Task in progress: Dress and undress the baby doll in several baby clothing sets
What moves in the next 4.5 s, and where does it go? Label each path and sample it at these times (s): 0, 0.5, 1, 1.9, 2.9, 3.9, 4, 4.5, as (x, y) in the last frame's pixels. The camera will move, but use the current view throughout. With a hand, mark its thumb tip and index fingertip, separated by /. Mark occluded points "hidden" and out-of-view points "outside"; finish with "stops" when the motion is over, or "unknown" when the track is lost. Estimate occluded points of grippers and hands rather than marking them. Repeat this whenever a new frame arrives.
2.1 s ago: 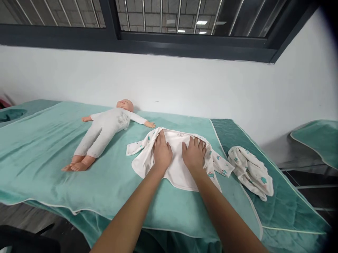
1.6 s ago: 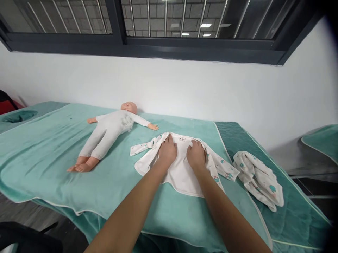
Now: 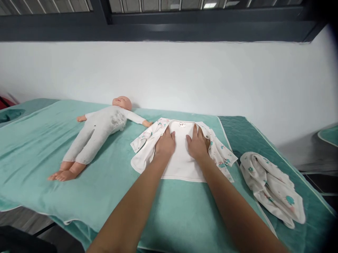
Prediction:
right hand: (189, 135)/(196, 125) (186, 136)/(194, 129) (186, 138)/(188, 135) (174, 138)/(171, 134) (176, 134)/(175, 130) (175, 135)/(176, 132) (175, 136)/(176, 133) (174, 133)/(173, 132)

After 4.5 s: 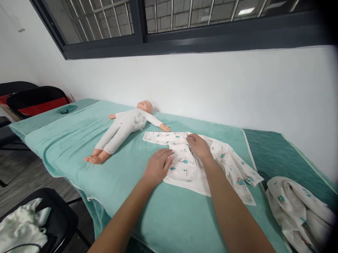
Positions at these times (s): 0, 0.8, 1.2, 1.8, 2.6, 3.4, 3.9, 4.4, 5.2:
white patterned baby shirt: (194, 164) (196, 165) (196, 164) (196, 165) (189, 166) (185, 164) (187, 165) (200, 162) (195, 160)
left hand: (172, 158)/(175, 155) (183, 174)/(184, 175) (184, 172)/(184, 167) (165, 165)/(167, 165) (151, 163)/(151, 151) (164, 164)/(168, 162) (166, 161)/(167, 153) (168, 162)/(171, 153) (216, 191)/(214, 184)
right hand: (188, 139)/(188, 137) (192, 141)/(190, 137) (192, 140)/(191, 137) (187, 135)/(186, 132) (176, 141)/(174, 139) (173, 133)/(171, 134) (172, 131)/(169, 131) (170, 154)/(174, 141) (251, 158)/(253, 161)

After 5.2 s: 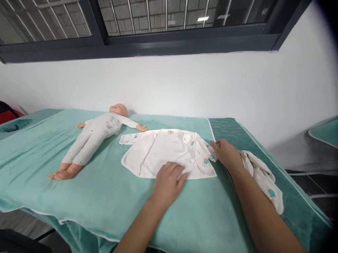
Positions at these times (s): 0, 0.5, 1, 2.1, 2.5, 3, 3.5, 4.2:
left hand: (186, 174)/(186, 170) (208, 173)/(208, 174) (217, 180)/(216, 167) (219, 183)/(220, 169) (217, 185)/(224, 178) (216, 188)/(228, 186) (204, 169)/(204, 159) (196, 166)/(202, 169)
right hand: (213, 142)/(216, 144) (218, 142)/(218, 141) (212, 141)/(210, 137) (194, 135)/(196, 135) (201, 140)/(198, 137) (201, 139)/(199, 136) (194, 138)/(189, 133) (186, 146)/(184, 138)

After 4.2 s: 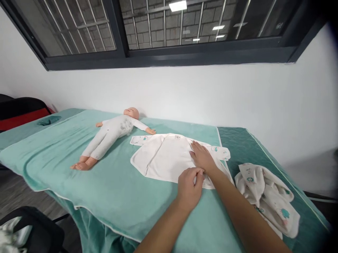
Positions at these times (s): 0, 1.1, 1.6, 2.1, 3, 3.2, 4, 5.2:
white patterned baby shirt: (176, 158) (142, 155) (142, 155) (142, 155) (149, 164) (150, 162) (153, 159) (155, 157)
baby doll: (116, 130) (115, 133) (128, 130) (174, 146) (178, 153) (179, 154) (184, 158) (183, 149)
left hand: (200, 172)/(206, 175) (97, 135)/(102, 137) (112, 126)/(119, 133) (160, 144)/(165, 142) (156, 143)/(159, 143) (151, 137)/(151, 140) (146, 136)/(146, 139) (149, 138)/(149, 139)
right hand: (191, 151)/(191, 144) (128, 119)/(140, 116) (135, 113)/(144, 114) (178, 122)/(186, 123) (151, 136)/(154, 134) (153, 135)/(157, 132) (156, 138)/(164, 138) (206, 135)/(208, 137)

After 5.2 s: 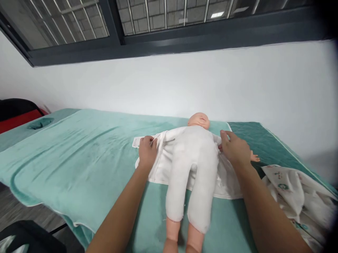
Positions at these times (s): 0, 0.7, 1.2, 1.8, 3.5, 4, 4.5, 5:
white patterned baby shirt: (165, 163) (214, 175) (184, 158) (213, 177) hidden (218, 159) (189, 148) (183, 149)
baby doll: (195, 151) (182, 146) (184, 153) (182, 153) (179, 150) (182, 152) (182, 159) (182, 159)
left hand: (155, 140)/(154, 141) (176, 124)/(173, 128) (184, 118)/(184, 123) (217, 133)/(218, 128) (204, 140)/(205, 140) (203, 136)/(200, 136) (190, 121)/(192, 120) (155, 164)/(156, 158)
right hand: (222, 134)/(222, 135) (203, 140)/(200, 131) (202, 142)/(198, 132) (200, 142)/(194, 132) unknown

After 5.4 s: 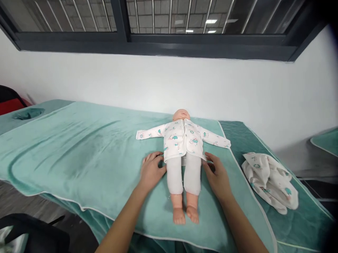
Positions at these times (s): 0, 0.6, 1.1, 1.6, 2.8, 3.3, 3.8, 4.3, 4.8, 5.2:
left hand: (165, 164)/(166, 162) (162, 164)/(165, 165) (160, 164)/(163, 161) (158, 165)/(163, 156) (166, 162)/(164, 158) (161, 163)/(163, 159) (163, 161)/(163, 159) (159, 163)/(160, 160) (162, 161)/(162, 159) (160, 163)/(162, 164)
right hand: (204, 162)/(204, 152) (208, 161)/(208, 153) (196, 158)/(190, 145) (198, 163)/(192, 151) (187, 157)/(182, 155) (200, 164)/(198, 157) (202, 166)/(205, 160) (207, 167)/(209, 162) (208, 168)/(209, 163) (211, 169)/(210, 163)

